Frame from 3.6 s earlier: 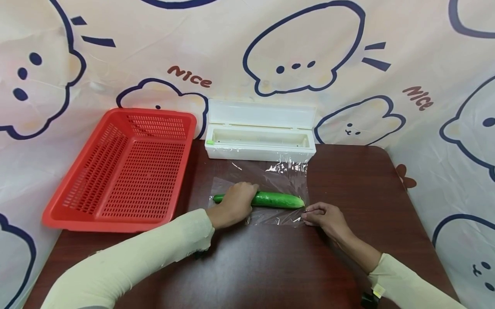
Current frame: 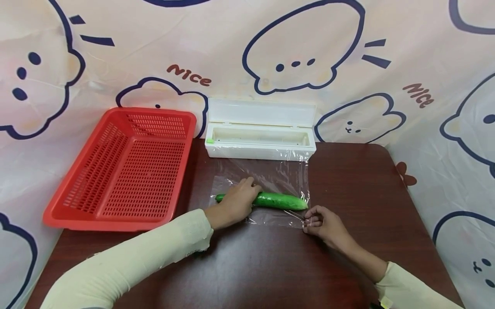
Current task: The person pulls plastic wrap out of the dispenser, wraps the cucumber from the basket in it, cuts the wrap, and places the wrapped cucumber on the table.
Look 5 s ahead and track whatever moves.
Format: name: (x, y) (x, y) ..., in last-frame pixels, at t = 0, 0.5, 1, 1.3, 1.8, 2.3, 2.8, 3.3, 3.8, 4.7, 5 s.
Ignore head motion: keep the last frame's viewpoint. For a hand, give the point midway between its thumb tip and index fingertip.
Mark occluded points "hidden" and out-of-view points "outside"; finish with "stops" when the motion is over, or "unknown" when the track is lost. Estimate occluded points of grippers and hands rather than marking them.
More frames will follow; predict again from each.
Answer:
left hand: (249, 197) (249, 198) (249, 198) (250, 197) (242, 198) (218, 218) (211, 217) (210, 214) (215, 205) (216, 190) (221, 191)
right hand: (300, 225) (302, 226) (300, 222) (300, 217) (300, 215) (299, 214) (300, 215) (300, 214) (302, 211) (301, 200) (300, 199)

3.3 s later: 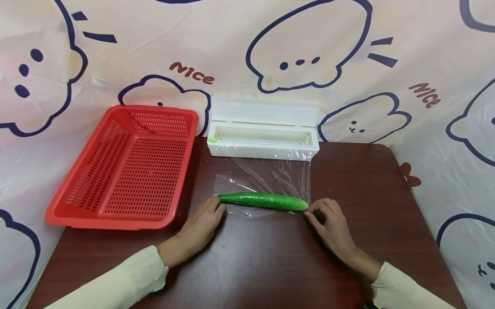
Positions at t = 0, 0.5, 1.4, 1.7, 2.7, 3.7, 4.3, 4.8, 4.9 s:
left hand: (212, 214) (217, 204) (218, 189) (223, 190) (238, 193) (234, 192) stops
right hand: (302, 214) (304, 211) (303, 200) (303, 199) (299, 200) (294, 204) (297, 203) stops

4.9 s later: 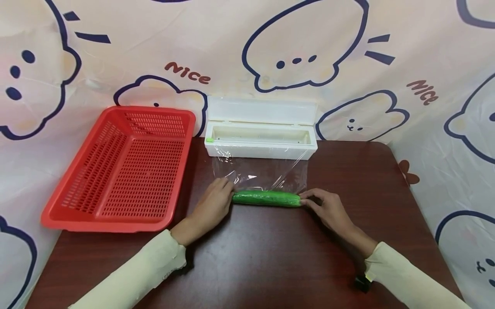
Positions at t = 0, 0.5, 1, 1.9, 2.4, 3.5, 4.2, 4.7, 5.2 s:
left hand: (229, 192) (223, 192) (225, 193) (224, 193) (227, 191) (241, 197) (234, 195) stops
right hand: (296, 200) (296, 197) (296, 197) (295, 195) (296, 196) (279, 203) (281, 198) stops

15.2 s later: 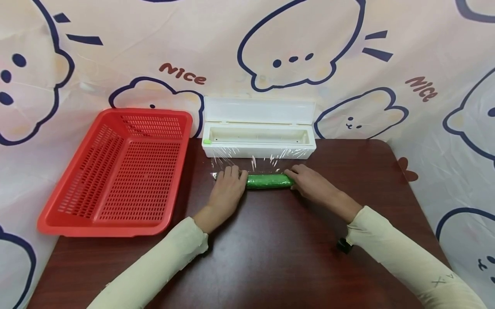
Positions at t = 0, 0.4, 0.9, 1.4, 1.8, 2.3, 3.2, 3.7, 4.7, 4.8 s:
green cucumber: (260, 182) (260, 182) (261, 179) (260, 178) (261, 178) (261, 175) (260, 174) (261, 173) stops
left hand: (231, 182) (229, 183) (232, 179) (232, 178) (230, 179) (235, 178) (237, 171) (237, 170) (242, 170) (243, 169)
right hand: (283, 180) (281, 181) (290, 175) (280, 178) (281, 177) (280, 175) (278, 174) (278, 172) stops

